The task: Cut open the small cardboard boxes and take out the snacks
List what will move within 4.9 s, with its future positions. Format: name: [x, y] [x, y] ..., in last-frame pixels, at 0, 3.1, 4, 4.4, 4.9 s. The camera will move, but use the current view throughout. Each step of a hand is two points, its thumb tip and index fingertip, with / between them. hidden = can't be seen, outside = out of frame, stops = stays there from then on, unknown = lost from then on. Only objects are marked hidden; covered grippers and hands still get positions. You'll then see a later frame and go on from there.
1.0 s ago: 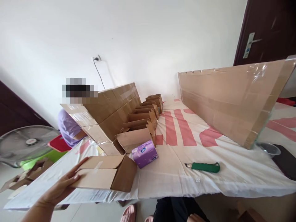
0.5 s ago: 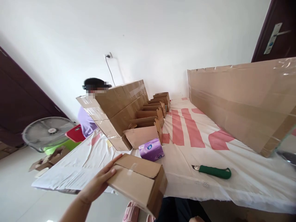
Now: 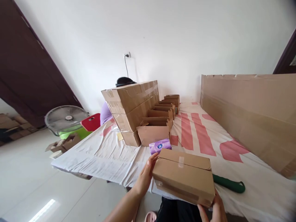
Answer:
small brown cardboard box: [184, 176] hidden [177, 177] [178, 176] [178, 175]
green utility knife: [227, 183] [223, 181] [170, 158] [174, 158] [188, 159]
right hand: [202, 202]/[212, 187] [228, 186]/[223, 176] [176, 158]/[171, 154] [179, 160]/[175, 155] [194, 162]/[190, 157]

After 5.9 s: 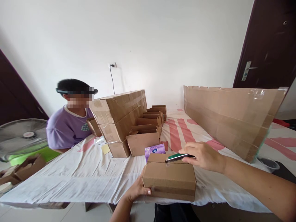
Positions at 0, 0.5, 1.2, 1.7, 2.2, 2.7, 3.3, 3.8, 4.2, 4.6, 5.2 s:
green utility knife: [179, 157] [188, 159] [207, 168] [209, 167] stops
left hand: [150, 193]/[156, 166] [150, 192]/[156, 168] [150, 192]/[156, 167] [150, 191]/[156, 167] [149, 191]/[155, 165] [149, 191]/[155, 165] [150, 189]/[155, 167] [151, 185]/[155, 169] [150, 186]/[155, 171] [149, 188]/[155, 168] [148, 192]/[154, 166]
right hand: [183, 159]/[178, 154] [192, 160]/[188, 158] [212, 168]/[211, 168] [179, 175]/[172, 176] [164, 168]/[166, 164] [168, 161]/[167, 164] [191, 155]/[189, 159] [207, 189]/[208, 195] [207, 183]/[206, 181] [183, 164]/[179, 153] [181, 169]/[177, 165]

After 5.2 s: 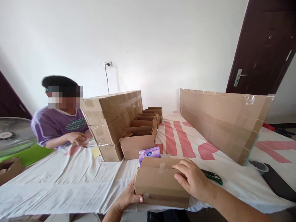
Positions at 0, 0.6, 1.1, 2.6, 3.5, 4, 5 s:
left hand: [141, 200]/[148, 170] [155, 165]/[159, 161] [160, 166]/[164, 166] [159, 166]/[164, 166] [161, 164]/[162, 166] [162, 162]/[163, 164] [161, 185]/[160, 169]
right hand: [176, 174]/[172, 169] [175, 175]/[169, 167] [175, 175]/[170, 168] [175, 175]/[170, 168] [175, 174]/[170, 168] [175, 175]/[171, 169] [176, 195]/[176, 195]

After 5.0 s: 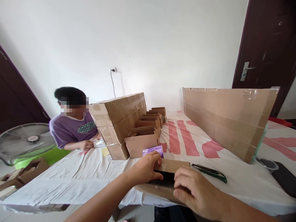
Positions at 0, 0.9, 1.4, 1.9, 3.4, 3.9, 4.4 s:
small brown cardboard box: [164, 180] [166, 178] [170, 179] [170, 179] [176, 175] [164, 173] [142, 167]
white snack packet: hidden [171, 185] [171, 185] [171, 185] [163, 174] [155, 166] [164, 126]
left hand: [162, 180]/[161, 165] [153, 196]/[158, 198] [158, 186]/[157, 182] [146, 192]/[153, 185] [156, 192]/[161, 191] [142, 184]/[149, 182] [128, 161]/[130, 162]
right hand: [174, 188]/[174, 189] [166, 158]/[171, 159] [169, 154]/[168, 152] [191, 180]/[193, 179] [176, 175]/[173, 171] [165, 162]/[163, 160] [171, 121]/[170, 119]

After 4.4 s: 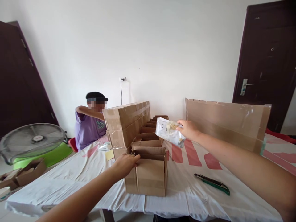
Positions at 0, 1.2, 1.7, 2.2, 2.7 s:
white snack packet: [170, 133] [173, 133] [173, 136] [172, 135] [175, 137]
left hand: [135, 164]/[136, 165] [166, 131]/[166, 130] [165, 132]/[164, 132] [164, 133]/[163, 133] [166, 133]/[166, 134]
right hand: [177, 128]/[176, 127] [178, 128]/[177, 128] [178, 130]/[177, 127] [177, 137]/[179, 133] [179, 140]/[178, 136]

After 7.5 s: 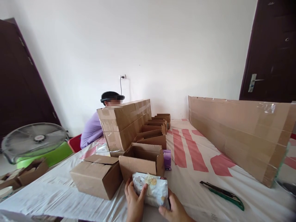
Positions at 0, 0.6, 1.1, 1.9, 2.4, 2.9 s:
right hand: [160, 210]/[160, 190] [159, 211]/[161, 187] [161, 215]/[160, 189] [163, 207]/[162, 190] [159, 198]/[161, 181] [169, 162]/[168, 159]

